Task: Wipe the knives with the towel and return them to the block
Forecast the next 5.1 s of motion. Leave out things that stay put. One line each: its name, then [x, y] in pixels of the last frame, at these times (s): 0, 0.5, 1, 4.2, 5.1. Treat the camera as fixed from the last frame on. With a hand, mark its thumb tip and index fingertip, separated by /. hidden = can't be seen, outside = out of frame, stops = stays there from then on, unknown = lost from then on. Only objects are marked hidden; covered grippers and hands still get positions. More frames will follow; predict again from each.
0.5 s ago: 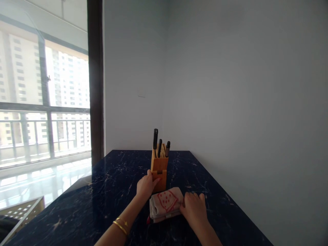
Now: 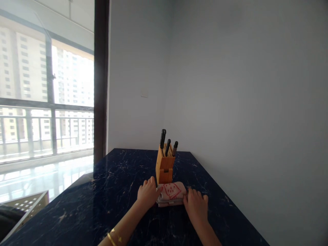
cleaver with black handle: [162, 141] [162, 141] [161, 139] [122, 215] [141, 224]
white towel with red print: [171, 191] [171, 192] [171, 192] [181, 185] [158, 202]
left hand: [160, 187]/[156, 183] [155, 232]/[150, 234] [153, 237]/[148, 238] [98, 209]/[104, 223] [129, 224]/[134, 239]
right hand: [188, 193]/[188, 192] [167, 136]/[170, 131] [160, 131]/[163, 133] [193, 183]/[192, 181] [159, 213]/[156, 207]

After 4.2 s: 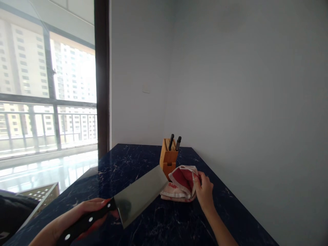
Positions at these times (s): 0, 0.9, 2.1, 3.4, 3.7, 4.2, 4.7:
cleaver with black handle: [131, 203] [148, 211] [146, 216] [149, 210] [145, 209] [148, 205] [147, 203]
white towel with red print: [184, 178] [163, 193] [160, 198] [170, 193] [167, 197] [171, 206] [171, 208]
left hand: [109, 198]/[115, 209] [137, 211]/[142, 224] [141, 225]/[136, 235] [142, 226]/[139, 231] [142, 223]/[138, 230] [141, 222]/[137, 229] [139, 221]/[137, 223]
right hand: [196, 175]/[195, 174] [164, 202]/[161, 197] [151, 220]/[146, 203] [157, 214]/[156, 192] [152, 225]/[151, 199] [162, 211]/[154, 211] [160, 213]/[154, 211]

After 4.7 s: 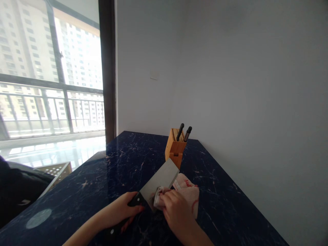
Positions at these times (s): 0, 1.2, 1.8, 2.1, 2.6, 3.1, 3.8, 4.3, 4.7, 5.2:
cleaver with black handle: [152, 189] [150, 187] [151, 191] [153, 193] [155, 195] stops
white towel with red print: [176, 197] [177, 192] [166, 192] [167, 192] [173, 177] [165, 183] [177, 168] [170, 182] [173, 184] [177, 186]
right hand: [165, 200]/[159, 198] [165, 200]/[160, 188] [168, 194]/[162, 191] [169, 194]/[164, 192] [172, 190]/[166, 176] [167, 189]/[159, 182] [176, 176]/[171, 165] [171, 190]/[164, 191] unknown

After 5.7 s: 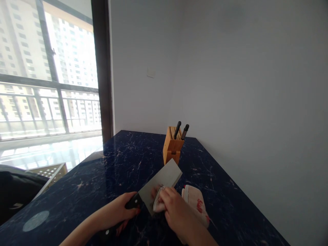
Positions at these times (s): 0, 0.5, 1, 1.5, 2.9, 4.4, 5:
cleaver with black handle: [152, 191] [164, 180] [170, 179] [157, 197] [153, 191] [166, 182] [167, 180]
white towel with red print: [160, 200] [152, 192] [154, 190] [182, 168] [171, 187] [155, 197] [151, 192]
right hand: [171, 207]/[158, 197] [159, 200]/[146, 194] [161, 195]/[150, 184] [184, 174]/[178, 166] [177, 194]/[166, 185] [159, 204]/[150, 200] [154, 199]/[148, 197]

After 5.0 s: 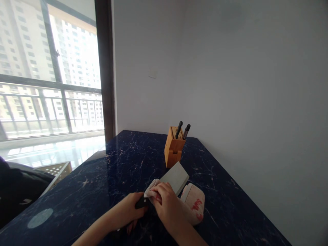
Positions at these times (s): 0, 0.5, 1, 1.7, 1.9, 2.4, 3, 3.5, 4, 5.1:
white towel with red print: [154, 191] [153, 191] [150, 191] [154, 196] [152, 194] [154, 199] [153, 195] [152, 193] [152, 194] [154, 201]
right hand: [157, 197]/[151, 196] [156, 200]/[149, 194] [154, 202]/[146, 194] [159, 206]/[152, 203] [159, 205]/[152, 201] [159, 203]/[152, 200] [159, 200]/[150, 198] [158, 201]/[150, 197] [159, 203]/[150, 200] [160, 207]/[153, 204]

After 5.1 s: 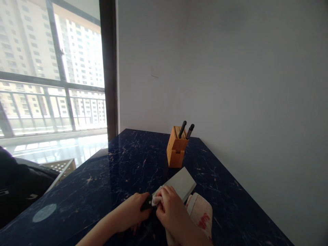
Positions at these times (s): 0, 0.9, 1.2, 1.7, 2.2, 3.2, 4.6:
cleaver with black handle: [175, 184] [175, 183] [174, 186] [174, 184] [174, 185] [166, 198] [175, 185]
white towel with red print: [157, 199] [156, 196] [157, 201] [156, 197] [155, 192] [191, 202] [156, 196]
right hand: [164, 205]/[156, 201] [163, 203]/[155, 200] [163, 203]/[155, 203] [163, 201]/[155, 201] [162, 200]/[154, 198] [192, 187]/[184, 180] [161, 197]/[155, 200]

